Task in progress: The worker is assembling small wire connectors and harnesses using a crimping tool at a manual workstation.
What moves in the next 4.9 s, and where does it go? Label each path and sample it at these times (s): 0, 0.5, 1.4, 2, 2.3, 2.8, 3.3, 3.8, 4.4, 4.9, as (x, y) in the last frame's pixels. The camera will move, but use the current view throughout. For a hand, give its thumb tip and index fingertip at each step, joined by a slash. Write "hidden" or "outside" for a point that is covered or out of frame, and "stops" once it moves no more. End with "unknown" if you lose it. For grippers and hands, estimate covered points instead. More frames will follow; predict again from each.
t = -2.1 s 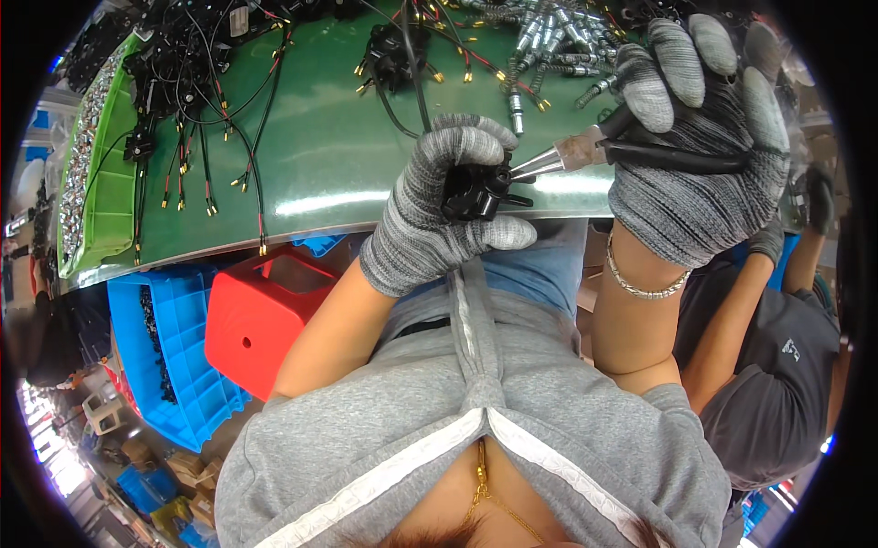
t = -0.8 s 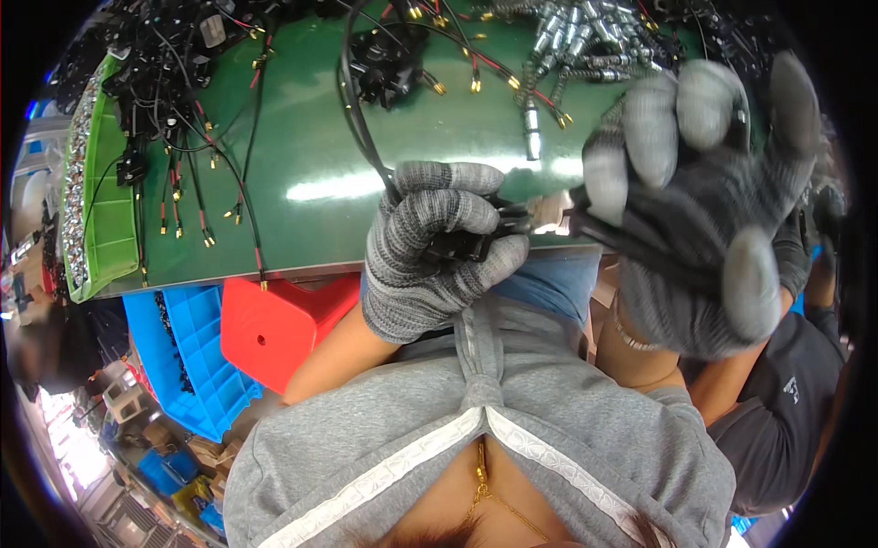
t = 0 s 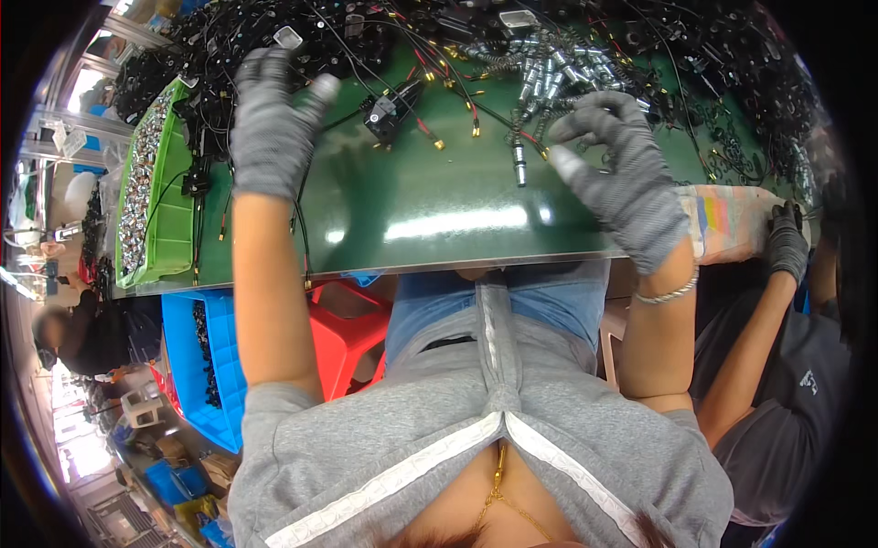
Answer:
black-handled pliers: hidden hidden hidden hidden (681, 173) (657, 171) (649, 164) (644, 162) (640, 162) (626, 146)
black brake lever with cable: (387, 112) (358, 127) (490, 206) (463, 216) (475, 223) (485, 211) (496, 195) (507, 207) (485, 183) (514, 197)
silver piston with spring: (519, 156) (534, 140) (500, 154) (447, 194) (458, 206) (460, 205) (490, 175) (490, 212) (483, 163) (535, 183)
small black retaining ring: hidden hidden hidden hidden hidden hidden hidden hidden (609, 183) (560, 164)
left hand: (337, 85)/(292, 42) (372, 140)/(349, 108) (502, 220)/(486, 182) (496, 247)/(470, 192) (507, 249)/(482, 193) (514, 239)/(484, 181) (537, 233)/(507, 138) (539, 271)/(515, 138) (521, 218)/(481, 157) (534, 229)/(525, 154)
right hand: (561, 156)/(566, 127) (548, 145)/(560, 127) (514, 168)/(492, 95) (511, 166)/(511, 119) (740, 163)/(756, 94) (711, 149)/(712, 92) (709, 150)/(712, 87) (687, 135)/(691, 84) (680, 122)/(672, 87) (791, 111)/(708, 21)

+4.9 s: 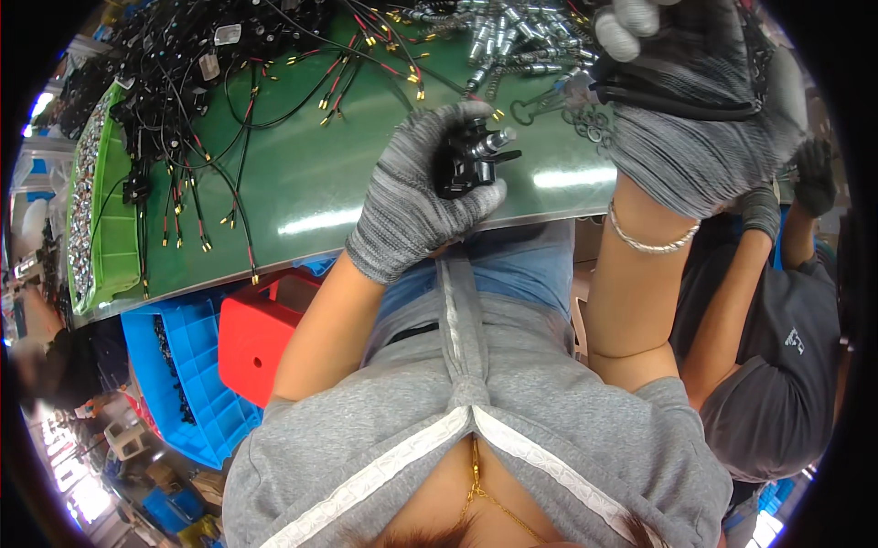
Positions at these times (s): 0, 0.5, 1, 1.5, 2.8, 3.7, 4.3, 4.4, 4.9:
black-handled pliers: (597, 89) (554, 93) (519, 82) (460, 76) hidden hidden (563, 74) (571, 138) (538, 146)
black brake lever with cable: (469, 159) (468, 160) (466, 166) (454, 165) (449, 151) (471, 181) (442, 194) (444, 193) (441, 201)
silver piston with spring: (491, 142) (495, 139) (489, 142) (468, 149) (451, 144) hidden hidden hidden hidden
small black retaining ring: (521, 112) (483, 134) (462, 128) (413, 118) hidden hidden hidden hidden hidden
left hand: (493, 193)/(478, 113) (501, 194)/(473, 118) (507, 199)/(474, 122) (490, 196)/(454, 118) (481, 190)/(455, 118) (494, 208)/(478, 138) (486, 216)/(440, 136) (489, 221)/(444, 140) (489, 230)/(447, 154)

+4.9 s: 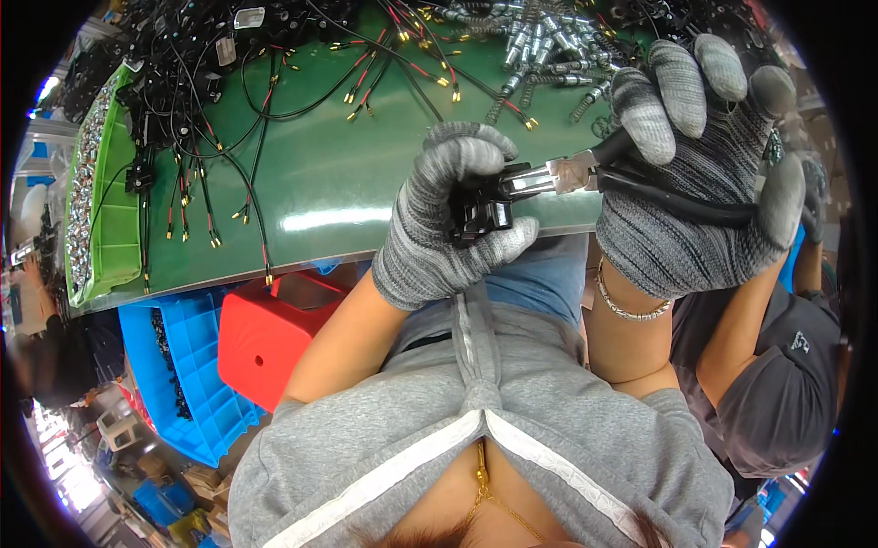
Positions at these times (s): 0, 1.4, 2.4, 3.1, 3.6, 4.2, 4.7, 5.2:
black-handled pliers: (599, 167) (581, 158) (690, 230) (492, 182) (515, 168) (539, 154) stops
black brake lever with cable: (481, 208) (476, 213) outside hidden hidden hidden hidden hidden
left hand: (525, 239)/(493, 162) (516, 254)/(502, 187) outside (281, 231)/(249, 168) (264, 224)/(246, 191) (277, 518)/(283, 523) (119, 327)/(106, 332) (104, 227)/(90, 225)
right hand: (797, 208)/(786, 96) (758, 174)/outside (747, 253)/(784, 194) (496, 207)/(483, 156) (493, 193)/(476, 155) (333, 265)/(322, 220) (356, 184)/(347, 179) (257, 95)/(273, 105)

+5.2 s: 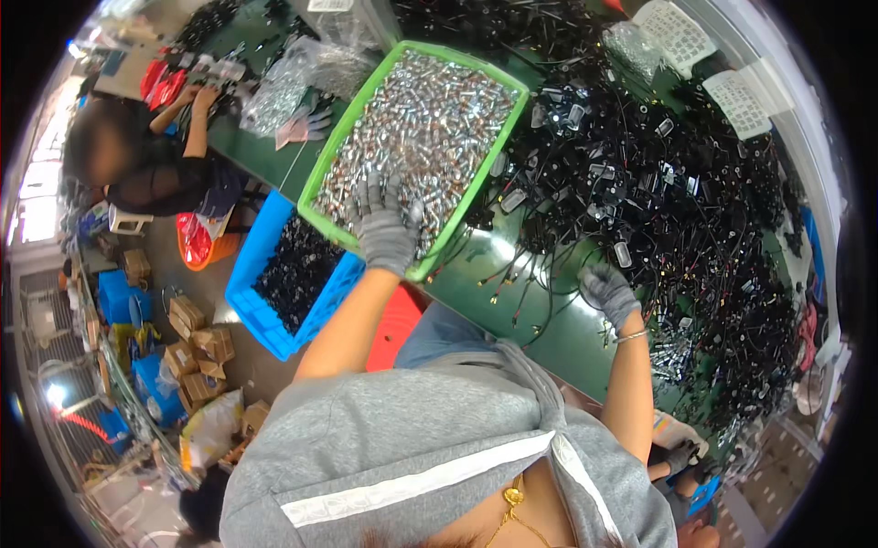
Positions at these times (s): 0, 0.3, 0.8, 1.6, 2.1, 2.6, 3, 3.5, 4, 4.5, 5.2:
clear plastic bag: (350, 27) (350, 27) (350, 27) (350, 27) (350, 27) (350, 27) (350, 27) (366, 4) (321, 72) (318, 102) (318, 102)
left hand: (417, 207)/(393, 179) (431, 217)/(413, 186) (420, 211)/(406, 191) (347, 158)/(337, 136) (356, 156)/(347, 126) (364, 141)/(352, 109) (341, 124)/(349, 113) (369, 32)/(366, 20) (311, 109)/(312, 94) (305, 32)/(298, 29) (329, 45)/(316, 29)
right hand: (584, 272)/(581, 274) (461, 167)/(467, 151) (474, 181)/(478, 166) (527, 299)/(537, 298) (553, 294)/(566, 291) (548, 274)/(561, 273) (542, 298)/(555, 298) (535, 315)/(546, 315) (539, 317)/(551, 318) (530, 325)/(542, 324) (525, 324)/(535, 322)

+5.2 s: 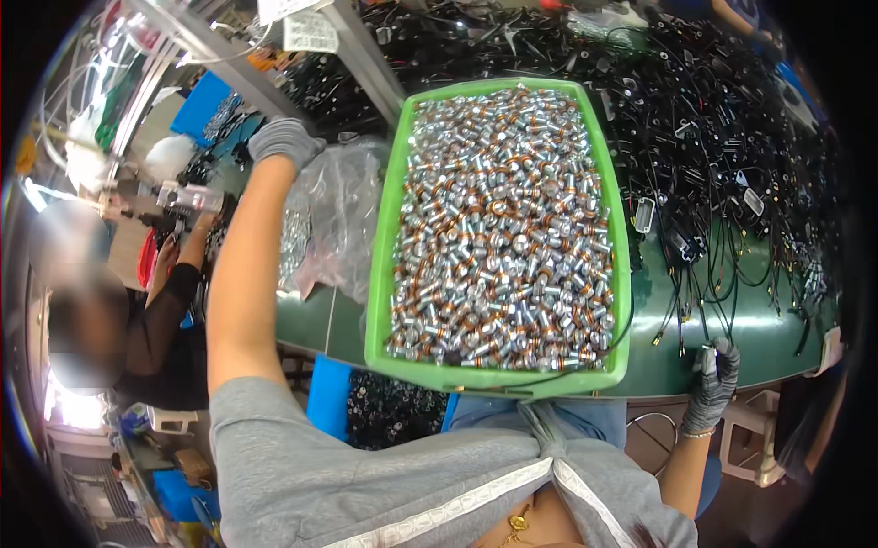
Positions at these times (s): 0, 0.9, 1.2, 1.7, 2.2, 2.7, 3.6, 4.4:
black brake lever with white lettering: hidden (453, 342) (461, 327) (473, 305) (475, 301) (456, 290) (456, 296) (469, 306)
silver fitting with orange rings: hidden (514, 393) (537, 343) (549, 304) (546, 303) (537, 304) (533, 313) (534, 324)
left hand: (317, 144)/(295, 133) (380, 338)/(444, 301) (391, 347)/(438, 276) (393, 344)/(419, 265) (400, 332)/(415, 265) (383, 317)/(408, 252) (368, 323)/(419, 258) (377, 324)/(418, 267)
right hand: (707, 353)/(715, 342) (512, 403)/(525, 393) (527, 366)/(544, 336) (548, 313)/(548, 306) (555, 293)/(550, 273) (537, 332)/(549, 296) (542, 328)/(560, 295) (538, 339)/(547, 292)

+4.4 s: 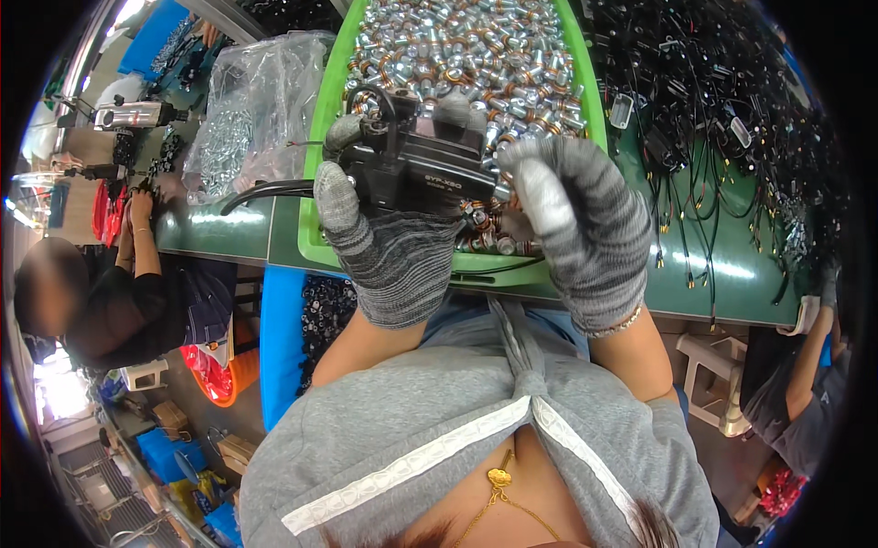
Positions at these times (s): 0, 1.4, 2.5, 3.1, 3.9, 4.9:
black brake lever with white lettering: (418, 167) (231, 111) (246, 128) stops
silver fitting with orange rings: (503, 186) (262, 85) hidden hidden hidden hidden
black brake lever with open reservoir: hidden hidden hidden (205, 88) (339, 208) (449, 242)
silver fitting with orange rings: hidden hidden hidden hidden (522, 168) (531, 212)
left hand: (299, 187)/(355, 119) (213, 114)/(221, 104) (230, 80)/(209, 80) (219, 87)/(200, 85) (384, 241)/(319, 169) (478, 264)/(467, 215)
right hand: (509, 208)/(521, 146) (530, 208)/(541, 177) (584, 185)/(602, 185) (589, 149)/(589, 162) (542, 190)/(543, 135) (528, 231)/(536, 191)

